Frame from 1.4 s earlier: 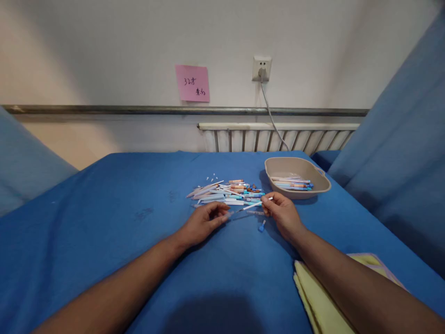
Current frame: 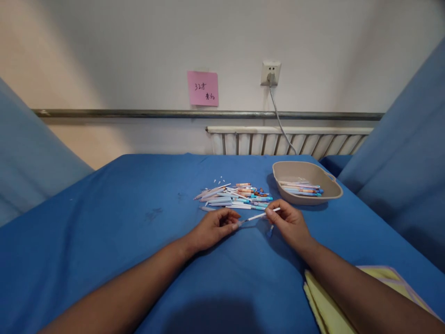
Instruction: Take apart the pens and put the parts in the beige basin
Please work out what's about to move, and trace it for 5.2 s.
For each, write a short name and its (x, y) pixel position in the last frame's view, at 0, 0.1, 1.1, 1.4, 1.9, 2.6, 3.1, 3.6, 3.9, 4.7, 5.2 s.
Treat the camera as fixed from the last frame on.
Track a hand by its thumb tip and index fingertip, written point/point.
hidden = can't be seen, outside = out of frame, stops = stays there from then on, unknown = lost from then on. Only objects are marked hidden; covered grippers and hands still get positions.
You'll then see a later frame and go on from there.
white pen refill: (263, 214) (261, 216) (247, 226) (242, 219) (236, 218) (238, 214) (241, 216) (244, 220) (247, 224) (243, 228) (247, 232)
translucent pen grip tip: (237, 225) (237, 225) (238, 244) (234, 238) (230, 233) hidden hidden hidden hidden hidden hidden
clear pen barrel: (264, 216) (264, 216) (264, 216) (264, 216) (265, 216) (263, 208) (266, 212) (264, 215) (259, 221) (253, 227) (252, 231)
left hand: (241, 227)/(241, 220) (242, 228)/(242, 221) (249, 234)/(252, 228) (244, 227)/(246, 220) (239, 221)/(241, 214) (239, 220)/(242, 216) (240, 223)/(244, 220) (241, 227)/(247, 222) (245, 230)/(250, 227) (244, 234)/(250, 230) (247, 236)/(251, 233)
right hand: (267, 210)/(268, 214) (265, 212)/(266, 216) (261, 221)/(250, 208) (268, 215)/(262, 210) (272, 217)/(266, 213) (270, 208)/(266, 208) (270, 211)/(265, 210) (268, 214)/(263, 214) (263, 221)/(257, 221) (259, 227)/(260, 232) (257, 230)/(260, 232)

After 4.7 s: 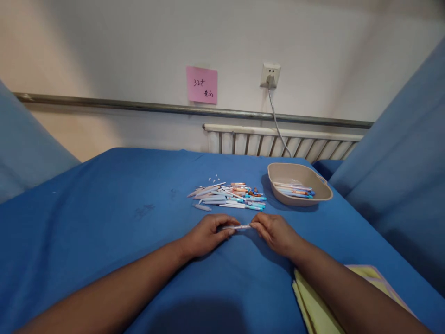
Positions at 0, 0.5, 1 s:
right hand: (252, 226)/(253, 231) (250, 229)/(252, 231) (248, 233)/(246, 220)

